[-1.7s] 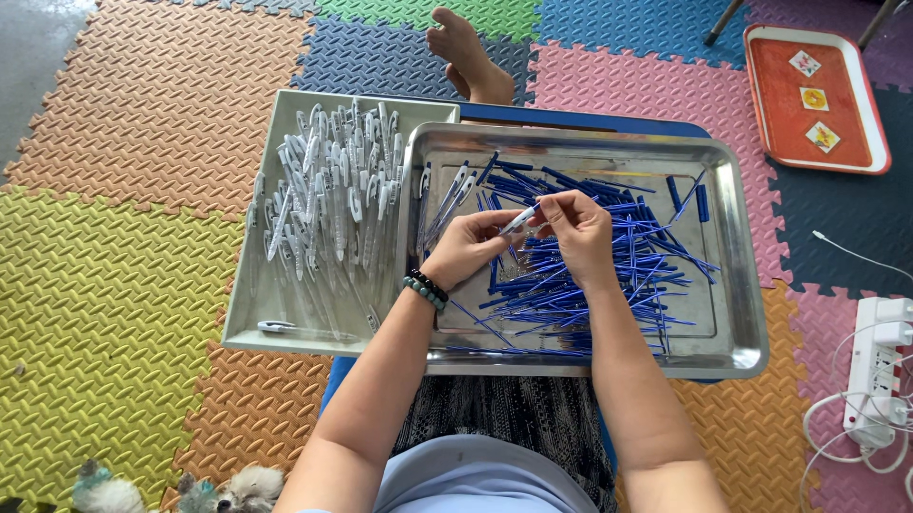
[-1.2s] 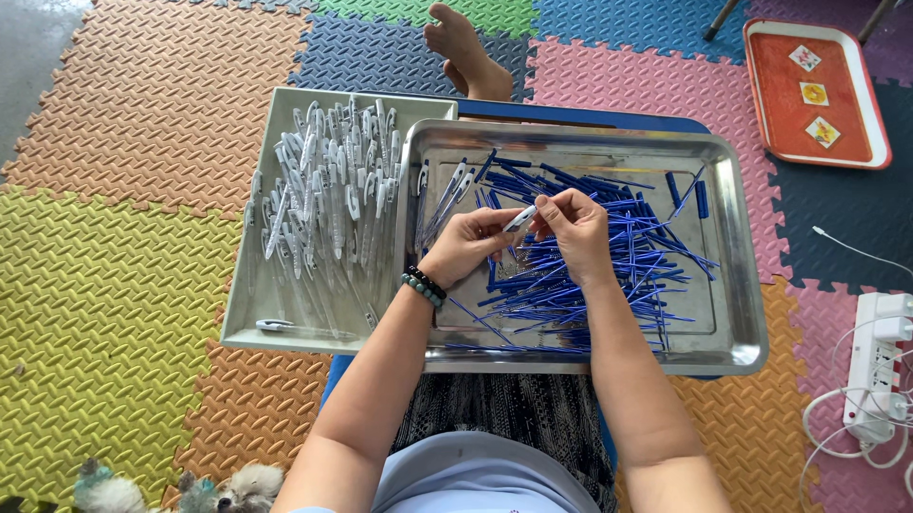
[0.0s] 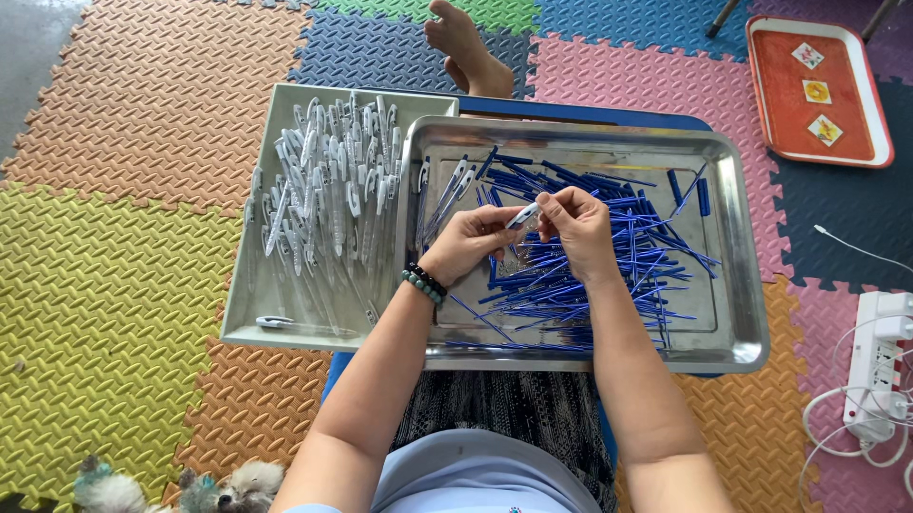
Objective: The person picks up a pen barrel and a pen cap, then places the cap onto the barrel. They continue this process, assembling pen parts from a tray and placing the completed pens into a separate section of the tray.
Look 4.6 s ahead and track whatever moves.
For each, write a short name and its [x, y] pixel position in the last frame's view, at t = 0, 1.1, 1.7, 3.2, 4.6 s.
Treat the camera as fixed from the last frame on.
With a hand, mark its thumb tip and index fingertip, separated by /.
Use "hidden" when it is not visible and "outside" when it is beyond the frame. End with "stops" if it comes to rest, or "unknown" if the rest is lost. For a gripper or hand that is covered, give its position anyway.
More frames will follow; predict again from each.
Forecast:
clear pen with white clip: [522, 217] [442, 165] [446, 175] stops
clear pen barrel with white clip: hidden hidden hidden [448, 173] [518, 208]
left hand: [518, 236]/[524, 208] [441, 187]/[437, 163] [379, 187]/[368, 169] [446, 195]/[449, 168] [505, 218]/[513, 204]
right hand: [540, 194]/[541, 207] [518, 206]/[523, 204] [505, 231]/[512, 229] [500, 221]/[494, 214] [545, 192]/[539, 195]

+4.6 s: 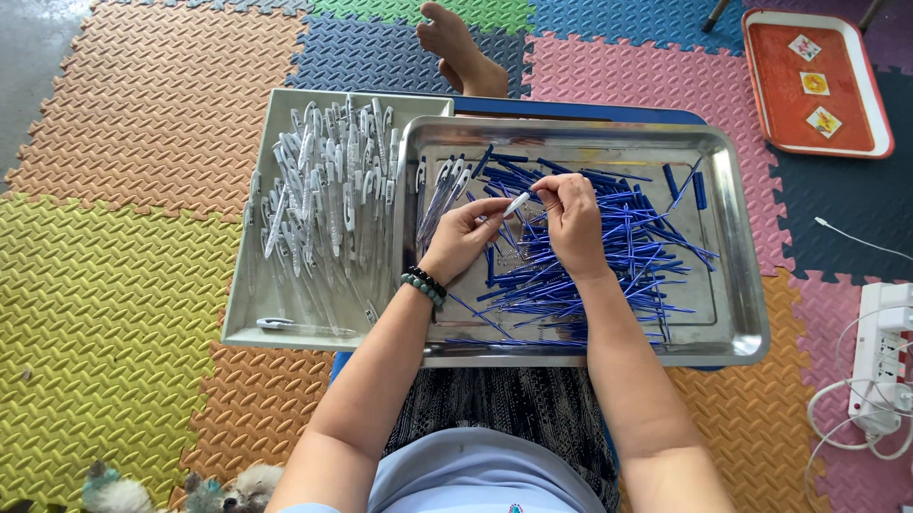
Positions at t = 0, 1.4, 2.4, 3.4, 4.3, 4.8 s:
clear pen barrel with white clip: [515, 205] [514, 204] [517, 205] [488, 182] [502, 196] [518, 211]
thin blue ink refill: hidden [570, 168] [547, 179] hidden hidden hidden
blue pen cap: hidden hidden hidden hidden [514, 207] [546, 187]
left hand: [502, 216]/[510, 202] [497, 216]/[512, 202] [497, 216]/[512, 204] [482, 197]/[489, 183] [495, 202]/[507, 198] [508, 217]/[518, 215]
right hand: [541, 189]/[535, 191] [566, 175]/[618, 134] [539, 186]/[555, 158] [516, 224]/[516, 201] [533, 195]/[539, 174] [548, 187]/[559, 168]

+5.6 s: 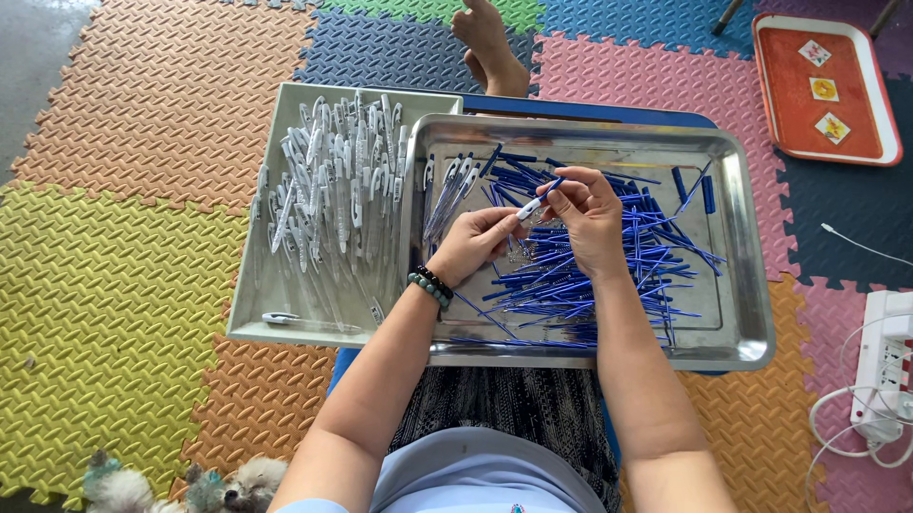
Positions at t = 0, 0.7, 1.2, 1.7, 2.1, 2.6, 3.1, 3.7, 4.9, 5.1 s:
clear pen barrel with white clip: [528, 209] [532, 209] [529, 209] [526, 209] [527, 210] [529, 210] [527, 209] [475, 165] [470, 175] [470, 175]
left hand: [515, 219]/[527, 214] [519, 220]/[530, 210] [515, 217]/[527, 210] [512, 216]/[524, 209] [512, 218]/[526, 212] [514, 218]/[526, 211] [513, 216]/[526, 212] [472, 193]/[470, 162] [368, 189]/[357, 181] [368, 171]/[365, 160]
right hand: [549, 191]/[559, 171] [549, 190]/[561, 170] [561, 183]/[551, 180] [542, 193]/[537, 191] [541, 193]/[537, 198] [542, 191]/[541, 201] [541, 192]/[535, 191] [551, 184]/[546, 177] [506, 233]/[505, 215] [507, 233]/[511, 223]

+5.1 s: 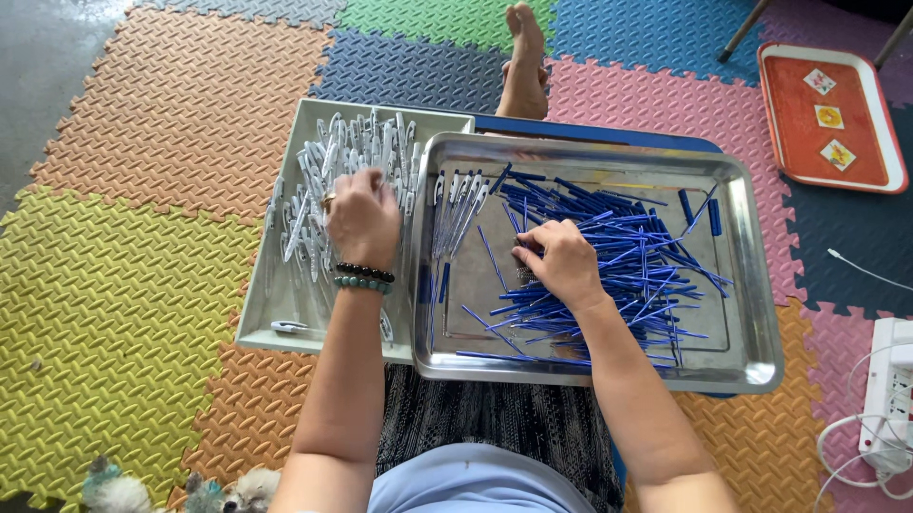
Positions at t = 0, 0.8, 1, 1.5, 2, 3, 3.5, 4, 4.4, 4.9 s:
clear pen barrel with white clip: hidden [502, 198] [521, 212] [543, 226] [553, 238] [547, 230] [516, 201] [495, 186] [532, 213] [549, 237]
thin blue ink refill: hidden hidden hidden hidden hidden hidden [527, 240] [517, 225] [583, 196] [613, 195]
left hand: [382, 188]/[379, 177] [485, 197]/[492, 190] [506, 209]/[523, 199] [524, 263]/[536, 234] [525, 274]/[542, 243] [523, 269]/[540, 237] [503, 245]/[516, 215] [492, 235]/[496, 206] [513, 257]/[528, 229] [522, 275]/[538, 252]
right hand: [516, 252]/[520, 242] [558, 211]/[559, 209] [580, 203]/[580, 198] [594, 196]/[585, 202] [587, 200]/[580, 205] [570, 208]/[559, 208] [559, 213]/[558, 212] [525, 242]/[522, 225] [577, 212]/[606, 175] [603, 203]/[663, 169]

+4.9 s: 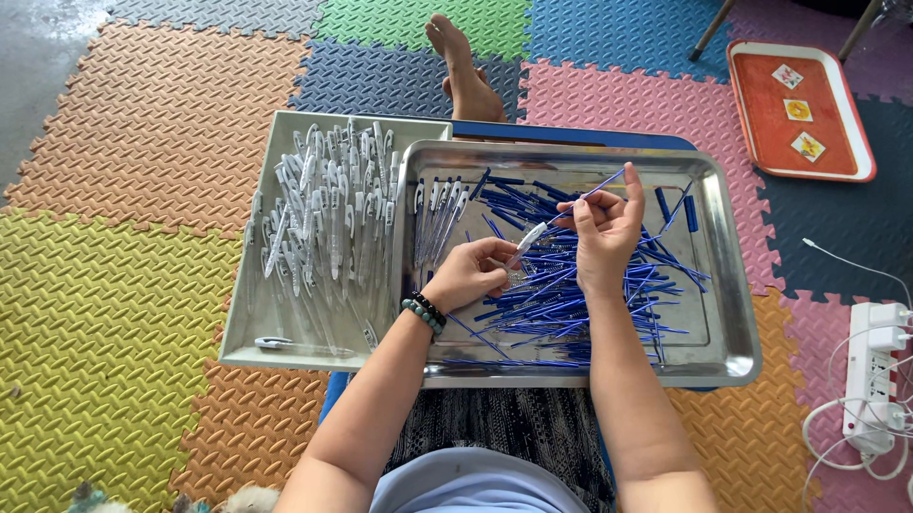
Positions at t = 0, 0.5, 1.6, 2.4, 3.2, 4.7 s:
clear pen barrel with white clip: [529, 238] [528, 237] [525, 230] [533, 228] [533, 230] [494, 204]
left hand: [504, 277]/[519, 253] [506, 277]/[520, 250] [504, 270]/[517, 242] [500, 268]/[521, 239] [501, 268]/[522, 238] [483, 244]/[492, 212]
right hand: [580, 202]/[635, 167] [559, 209]/[601, 171] [550, 207]/[542, 207] [554, 207]/[548, 207] [556, 204]/[548, 209] [525, 217]/[526, 213]

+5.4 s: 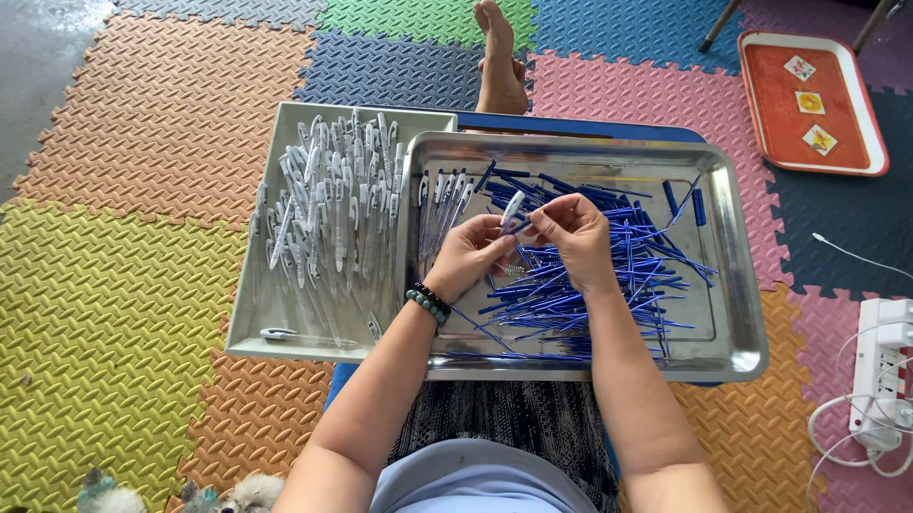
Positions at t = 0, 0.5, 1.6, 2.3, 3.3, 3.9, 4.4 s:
clear pen barrel with white clip: [512, 208] [511, 206] [528, 228] stops
blue pen cap: [521, 227] [519, 224] [557, 210] [556, 201] [548, 208] hidden hidden
right hand: [531, 214]/[543, 209] [514, 234]/[519, 223] [554, 200]/[568, 186] [552, 200]/[561, 188] [557, 199]/[557, 199] [546, 208]/[544, 204] [547, 205]/[542, 203]

